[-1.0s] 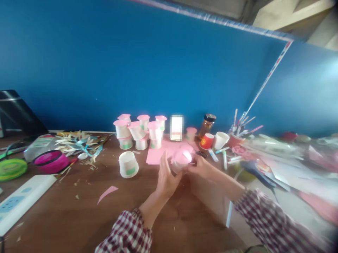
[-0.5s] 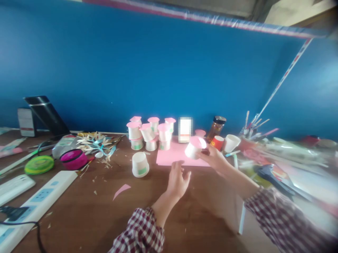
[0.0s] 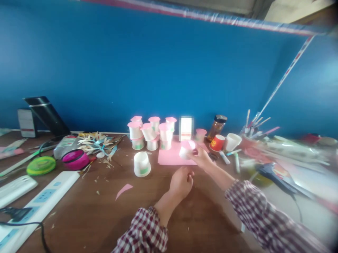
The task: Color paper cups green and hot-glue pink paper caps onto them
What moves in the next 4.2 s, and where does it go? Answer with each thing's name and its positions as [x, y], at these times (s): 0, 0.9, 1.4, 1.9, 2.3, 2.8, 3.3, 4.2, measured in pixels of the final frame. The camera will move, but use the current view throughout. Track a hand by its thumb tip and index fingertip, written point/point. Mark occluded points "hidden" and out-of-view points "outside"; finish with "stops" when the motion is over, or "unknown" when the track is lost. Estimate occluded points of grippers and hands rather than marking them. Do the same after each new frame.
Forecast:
white paper cup with pink cap: [187, 149] [142, 132] [151, 138] [129, 141] [125, 151] [131, 151] [132, 150] [134, 150]
white paper cup with green mark: [142, 164] [142, 164] [142, 164] [142, 164] [142, 165] [151, 172] [153, 173] [165, 171]
left hand: [187, 177]/[193, 176] [201, 188]/[202, 181] [141, 173]/[141, 166] [134, 150]/[126, 145] [129, 155]/[122, 155] [134, 157]/[125, 149] [134, 157]/[123, 146] [170, 175]/[159, 165]
right hand: [187, 154]/[189, 149] [138, 144]/[143, 134] [150, 149]/[157, 141] [146, 152]/[151, 143] [142, 174]/[144, 154] [153, 181]/[155, 161] [153, 184]/[157, 163] [191, 182]/[191, 164]

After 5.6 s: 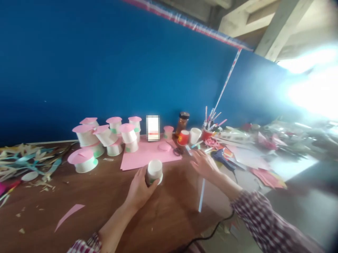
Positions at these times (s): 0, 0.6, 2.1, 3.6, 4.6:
blue hot glue gun: [224, 160] [226, 156] [185, 175] stops
right hand: [193, 160]/[188, 151] [226, 162]/[228, 159] [190, 178]/[181, 181] [190, 180]/[182, 186] [190, 179]/[181, 185]

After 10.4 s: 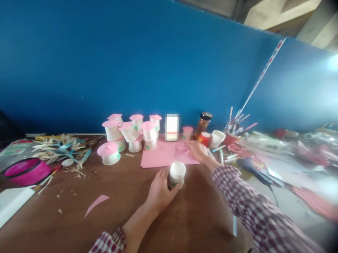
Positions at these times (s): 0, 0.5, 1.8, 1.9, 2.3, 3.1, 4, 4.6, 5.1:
pink paper cap: [182, 148] [184, 151] [179, 167] [179, 167] [178, 168] [178, 171] [178, 169] stops
left hand: [178, 183]/[174, 167] [179, 183]/[174, 168] [177, 183]/[169, 161] [177, 183]/[169, 161] [178, 183]/[169, 161] [179, 183]/[177, 168] [178, 185]/[183, 173] stops
right hand: [189, 146]/[185, 146] [191, 147]/[187, 146] [193, 171]/[184, 166] [193, 172]/[185, 166] [191, 172]/[182, 168] [190, 172]/[183, 169] [190, 172]/[184, 169] [192, 175]/[185, 170] [192, 177]/[185, 174]

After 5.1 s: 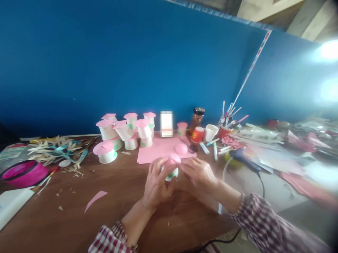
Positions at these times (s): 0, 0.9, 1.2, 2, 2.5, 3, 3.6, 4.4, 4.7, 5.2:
white paper cup with green mark: [171, 172] [171, 171] [170, 169] [145, 153] [146, 149] [153, 140] [128, 146] [128, 152] stops
pink paper cap: [172, 161] [172, 162] [172, 162] [144, 145] [147, 140] [155, 133] [128, 139] [128, 147] stops
white paper cup with green mark: hidden hidden hidden hidden [94, 169] [147, 165] [156, 161] stops
left hand: [173, 176]/[177, 165] [172, 176]/[175, 165] [172, 175]/[167, 158] [169, 187]/[162, 171] [143, 167]/[130, 156] [161, 169]/[153, 160] [162, 171]/[158, 162] [167, 180]/[166, 161] [166, 178]/[166, 160] [167, 176]/[166, 164]
right hand: [185, 169]/[179, 167] [178, 170]/[180, 154] [175, 171]/[176, 154] [146, 155]/[148, 136] [147, 152]/[151, 135] [152, 146]/[158, 128] [124, 152]/[130, 133] [127, 156]/[129, 141] [124, 157]/[126, 140] [132, 158]/[133, 142]

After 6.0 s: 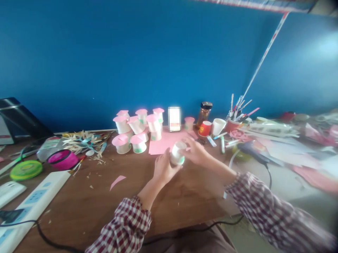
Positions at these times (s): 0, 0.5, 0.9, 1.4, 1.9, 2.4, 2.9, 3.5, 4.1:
white paper cup with green mark: [178, 153] [179, 150] [193, 142] [189, 160] [186, 167] [185, 166] [190, 161] [192, 163] [193, 163]
white paper cup with green mark: hidden [176, 159] [172, 151] [168, 147] [166, 146] [170, 147] [169, 138] stops
left hand: [181, 166]/[171, 147] [180, 163]/[170, 147] [175, 159]/[167, 149] [171, 155]/[162, 146] [166, 153]/[156, 141] [168, 153]/[166, 151] [187, 169]/[185, 153] stops
right hand: [180, 151]/[180, 141] [181, 147]/[182, 141] [196, 141]/[197, 133] [191, 162]/[188, 151] [185, 171]/[184, 155] [187, 170]/[184, 156] [188, 166]/[187, 154] [243, 154]/[247, 145] [258, 156]/[258, 147]

